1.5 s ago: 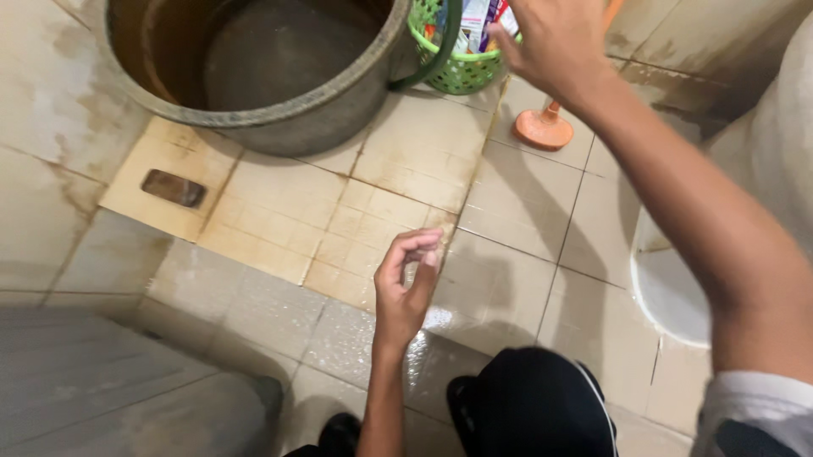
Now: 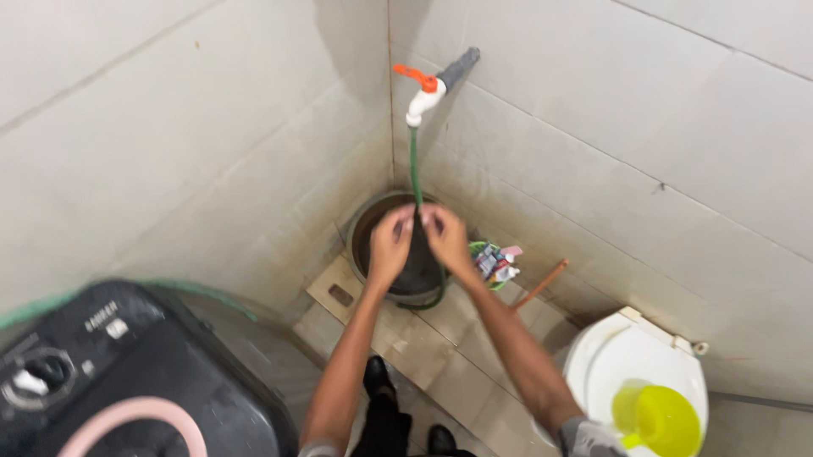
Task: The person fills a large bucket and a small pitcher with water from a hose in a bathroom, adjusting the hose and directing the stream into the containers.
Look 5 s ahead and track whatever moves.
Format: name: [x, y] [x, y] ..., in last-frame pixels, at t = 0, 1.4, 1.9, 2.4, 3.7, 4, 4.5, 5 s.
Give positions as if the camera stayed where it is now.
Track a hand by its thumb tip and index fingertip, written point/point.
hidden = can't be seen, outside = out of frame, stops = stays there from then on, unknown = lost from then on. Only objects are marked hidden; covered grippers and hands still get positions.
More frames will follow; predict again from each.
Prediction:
green water hose: [418, 203] [438, 248] [461, 256] [447, 280] [413, 300] [445, 279] [393, 244] [411, 227]
right hand: [426, 216]/[424, 208] [420, 190]/[432, 181] [476, 288]/[477, 280] [444, 316]/[447, 309] [381, 263]/[384, 267] [320, 271]/[319, 268] [272, 225]/[257, 224] [301, 194]/[283, 192]

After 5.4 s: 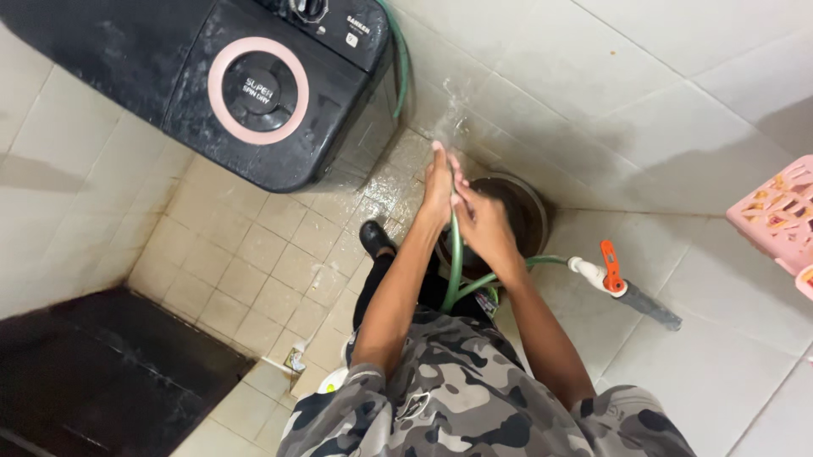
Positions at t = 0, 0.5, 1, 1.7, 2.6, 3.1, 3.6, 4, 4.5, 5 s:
green water hose: [455, 269] [449, 253] [454, 260] [498, 231] [458, 193] [499, 192] [504, 203] [492, 202] [467, 207] [434, 215]
left hand: [443, 150]/[458, 168] [418, 150]/[449, 167] [458, 146]/[458, 148] [487, 238]/[489, 276] [448, 205]/[461, 236] [492, 208]/[510, 236] [499, 222]/[513, 250] [483, 224]/[501, 250] [457, 228]/[477, 253] [422, 237]/[445, 257]
right hand: [456, 196]/[454, 185] [413, 123]/[426, 143] [470, 181]/[477, 155] [485, 163]/[481, 149] [439, 145]/[435, 144] [473, 151]/[468, 153] [480, 161]/[474, 164] [466, 166]/[461, 170] [447, 172]/[442, 176] [413, 186]/[412, 192]

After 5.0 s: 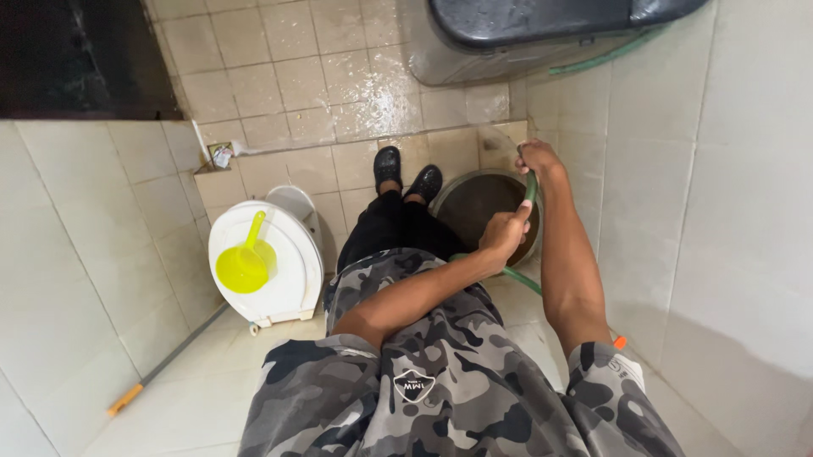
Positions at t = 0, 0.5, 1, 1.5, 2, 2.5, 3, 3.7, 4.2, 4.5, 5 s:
green water hose: [530, 190] [504, 272] [514, 277] [495, 270] [481, 272] [492, 271] [499, 270] [506, 266] [512, 267] [450, 155] [453, 155]
left hand: [527, 203]/[524, 235] [508, 184]/[507, 218] [498, 187]/[504, 220] [450, 177]/[467, 206] [426, 171]/[457, 191] [458, 169]/[484, 196] [450, 170]/[478, 198] [463, 166]/[486, 198] [469, 167]/[490, 198] [447, 160]/[469, 184] [419, 137]/[439, 157]
right hand: [522, 146]/[515, 149] [502, 126]/[498, 130] [489, 140]/[484, 138] [437, 132]/[433, 134] [394, 131]/[397, 136] [445, 135]/[444, 139] [444, 149]/[440, 151] [452, 144]/[450, 147] [447, 153]/[443, 157] [431, 147]/[436, 153] [410, 105]/[410, 103]

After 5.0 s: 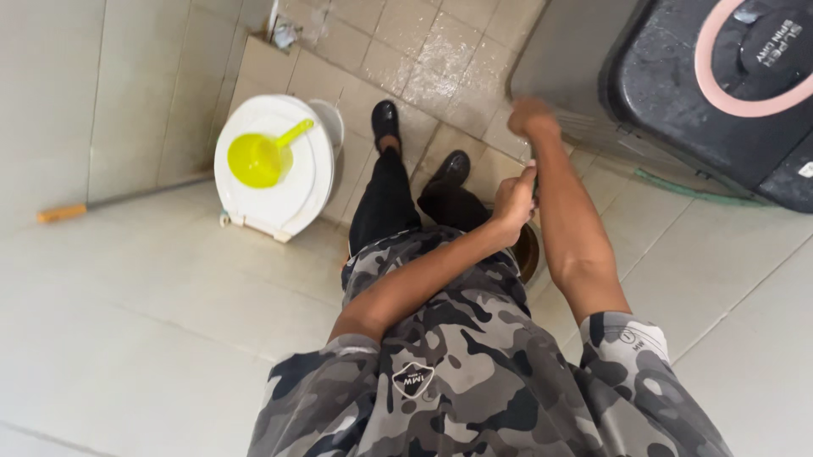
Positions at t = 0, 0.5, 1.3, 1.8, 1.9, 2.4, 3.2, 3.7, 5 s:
green water hose: [535, 193] [452, 231] [486, 269] [492, 181] [484, 183] [448, 218] [484, 282] [442, 213] [446, 206]
left hand: [531, 163]/[536, 192] [481, 167]/[482, 187] [462, 165]/[468, 180] [494, 202]/[490, 204] [485, 209]/[494, 202] [480, 189]/[483, 190] [482, 179]/[474, 187] [483, 174]/[474, 186] [485, 164]/[476, 173]
right hand: [518, 121]/[517, 118] [495, 106]/[496, 107] [489, 92]/[490, 93] [561, 68]/[563, 57] [545, 66]/[548, 54] [521, 52]/[523, 45] [511, 45]/[518, 38] [460, 27]/[465, 17] [428, 5]/outside

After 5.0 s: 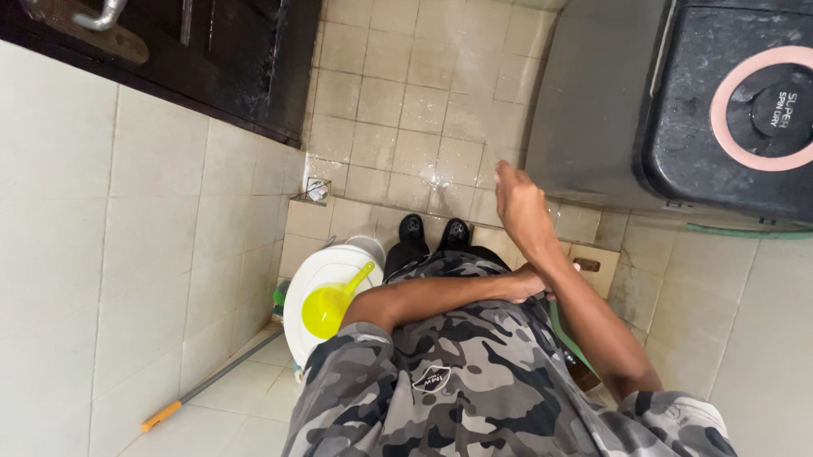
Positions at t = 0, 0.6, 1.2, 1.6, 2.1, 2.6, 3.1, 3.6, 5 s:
green water hose: [559, 328] [567, 352] [552, 325] [547, 315] [544, 302] [558, 339] [565, 351] [568, 353] [614, 414]
left hand: [569, 273]/[563, 283] [562, 259]/[560, 273] [560, 264]/[559, 274] [558, 261]/[554, 272] [557, 262]/[551, 272] [548, 255]/[546, 268] [538, 249]/[537, 263] [537, 244]/[538, 256] [540, 273]/[540, 284]
right hand: [503, 175]/[504, 165] [531, 164]/[532, 161] [534, 168]/[538, 155] [520, 168]/[522, 151] [540, 165]/[546, 150] [510, 172]/[513, 159] [487, 174]/[488, 159] [483, 173]/[484, 158] [520, 202]/[522, 200]

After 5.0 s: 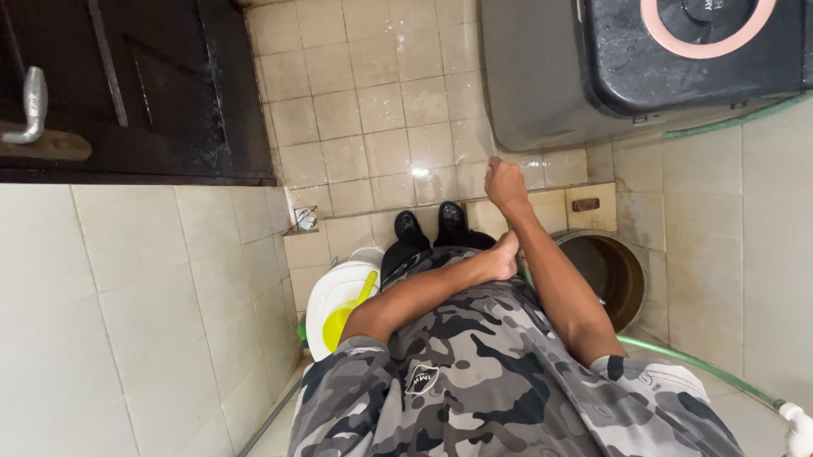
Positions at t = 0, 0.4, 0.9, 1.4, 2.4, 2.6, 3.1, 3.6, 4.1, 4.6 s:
green water hose: [642, 344] [622, 327] [626, 328] [634, 329] [636, 327] [636, 325] stops
left hand: [531, 229]/[534, 240] [541, 234]/[539, 251] [532, 231]/[534, 243] [537, 225]/[538, 240] [537, 221]/[536, 235] [537, 220]/[538, 234] [535, 213]/[537, 227] stops
right hand: [488, 167]/[490, 165] [504, 157]/[504, 145] [491, 157]/[493, 149] [494, 151]/[495, 140] [495, 145]/[497, 132] [496, 143]/[498, 130] stops

